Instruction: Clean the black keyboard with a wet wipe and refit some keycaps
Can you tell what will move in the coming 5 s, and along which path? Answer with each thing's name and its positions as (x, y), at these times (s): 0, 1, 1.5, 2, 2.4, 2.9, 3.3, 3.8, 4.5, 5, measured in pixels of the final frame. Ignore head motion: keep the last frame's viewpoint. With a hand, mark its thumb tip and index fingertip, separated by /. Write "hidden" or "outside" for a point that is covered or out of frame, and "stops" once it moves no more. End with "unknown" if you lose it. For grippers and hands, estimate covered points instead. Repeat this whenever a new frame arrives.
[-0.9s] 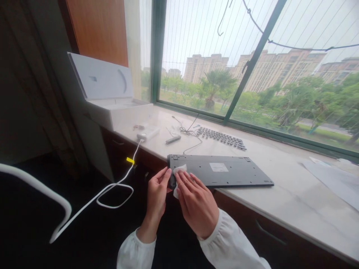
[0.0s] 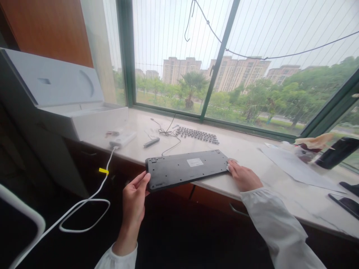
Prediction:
white wet wipe: (231, 164) (175, 167) (222, 153) (186, 154) (160, 161) (222, 151) (195, 155) (147, 159) (147, 175) (155, 159)
left hand: (150, 175)/(147, 171) (150, 174)/(147, 171) (150, 173)/(147, 170) (150, 173)/(147, 171) (150, 173)/(147, 170) (150, 173)/(147, 170) (150, 173)/(148, 170) (150, 173)/(149, 170) (129, 176)/(150, 173) (151, 175)/(146, 169)
right hand: (230, 166)/(228, 162) (176, 169)/(171, 162) (221, 155)/(218, 152) (187, 157)/(182, 153) (160, 165)/(155, 160) (219, 154)/(216, 152) (196, 161)/(190, 156) (150, 164)/(142, 158) (153, 184)/(140, 179) (156, 163)/(150, 157)

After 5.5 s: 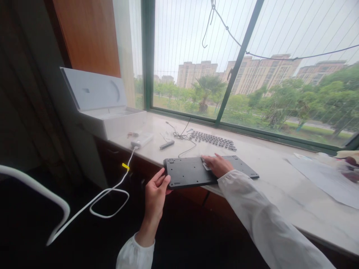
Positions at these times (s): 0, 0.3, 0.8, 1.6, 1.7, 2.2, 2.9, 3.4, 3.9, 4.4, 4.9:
white wet wipe: (205, 162) (239, 160) (178, 168) (252, 170) (255, 172) (200, 167) (251, 170) (200, 164) (240, 160) (210, 161) (175, 160)
right hand: (207, 161)/(201, 157) (239, 161)/(234, 158) (184, 181)/(176, 172) (252, 170)/(247, 170) (254, 174)/(249, 174) (200, 178)/(194, 173) (245, 172)/(241, 173) (201, 173)/(196, 168) (238, 160)/(239, 162) (210, 160)/(208, 164) (177, 168)/(175, 168)

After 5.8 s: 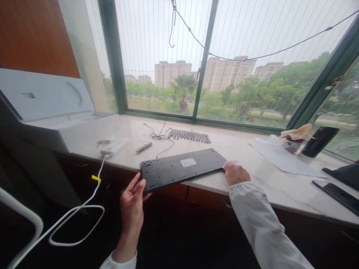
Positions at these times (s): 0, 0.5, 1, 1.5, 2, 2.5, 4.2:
white wet wipe: (229, 164) (178, 165) (138, 167) (139, 179) (174, 170) (198, 183) (186, 178)
left hand: (145, 180)/(140, 173) (146, 181)/(139, 173) (133, 183)/(138, 175) (120, 186)/(138, 177) (140, 183)/(138, 176) (136, 195)/(135, 185) (151, 180)/(151, 185)
right hand: (226, 166)/(225, 170) (178, 177)/(172, 175) (141, 168)/(143, 172) (141, 193)/(142, 195) (180, 178)/(172, 176) (204, 175)/(195, 172) (191, 183)/(183, 181)

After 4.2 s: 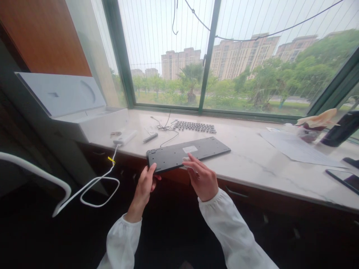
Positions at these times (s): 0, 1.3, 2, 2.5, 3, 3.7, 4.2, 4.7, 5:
black keyboard: (189, 153) hidden (179, 154) (180, 154) (179, 155) (179, 158) (181, 158) (185, 159) (188, 159)
white wet wipe: (186, 162) (213, 140) (212, 137) (227, 149) (223, 128) (185, 137) (160, 143) (212, 136) (218, 131)
right hand: (190, 167)/(183, 165) (212, 143)/(212, 140) (209, 137)/(211, 137) (226, 149)/(224, 149) (221, 126)/(220, 126) (185, 139)/(183, 140) (160, 145)/(160, 143) (210, 137)/(211, 136) (215, 131)/(216, 130)

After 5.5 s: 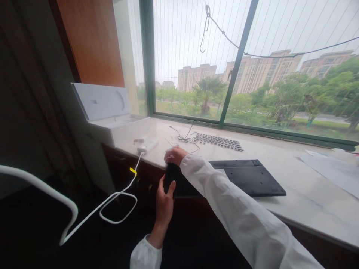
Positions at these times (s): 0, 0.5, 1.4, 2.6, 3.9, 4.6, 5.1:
black keyboard: (225, 178) (213, 180) (217, 182) (218, 182) (223, 183) (221, 181) (218, 181)
white wet wipe: (168, 156) (196, 156) (262, 163) (213, 180) (167, 186) (294, 199) (263, 185)
left hand: (173, 180)/(167, 175) (173, 179)/(168, 173) (173, 178)/(170, 172) (174, 177)/(170, 171) (154, 177)/(171, 173) (174, 178)/(170, 173) (174, 178)/(170, 172)
right hand: (167, 158)/(167, 159) (195, 160)/(193, 161) (261, 162)/(257, 163) (220, 183)/(211, 180) (173, 184)/(163, 184) (297, 199)/(289, 191) (268, 187)/(260, 183)

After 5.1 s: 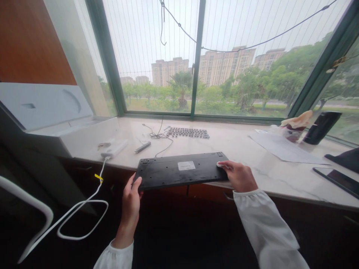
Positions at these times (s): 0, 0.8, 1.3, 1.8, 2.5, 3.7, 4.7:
white wet wipe: (220, 164) (220, 167) (201, 178) (142, 184) (228, 161) (235, 164) (211, 209)
left hand: (141, 177)/(139, 172) (141, 177)/(139, 172) (141, 177)/(141, 173) (138, 176)/(141, 180) unknown
right hand: (223, 165)/(218, 163) (222, 169)/(219, 164) (203, 183)/(200, 176) (143, 191)/(135, 186) (228, 162)/(227, 161) (234, 164)/(231, 163) (212, 203)/(203, 198)

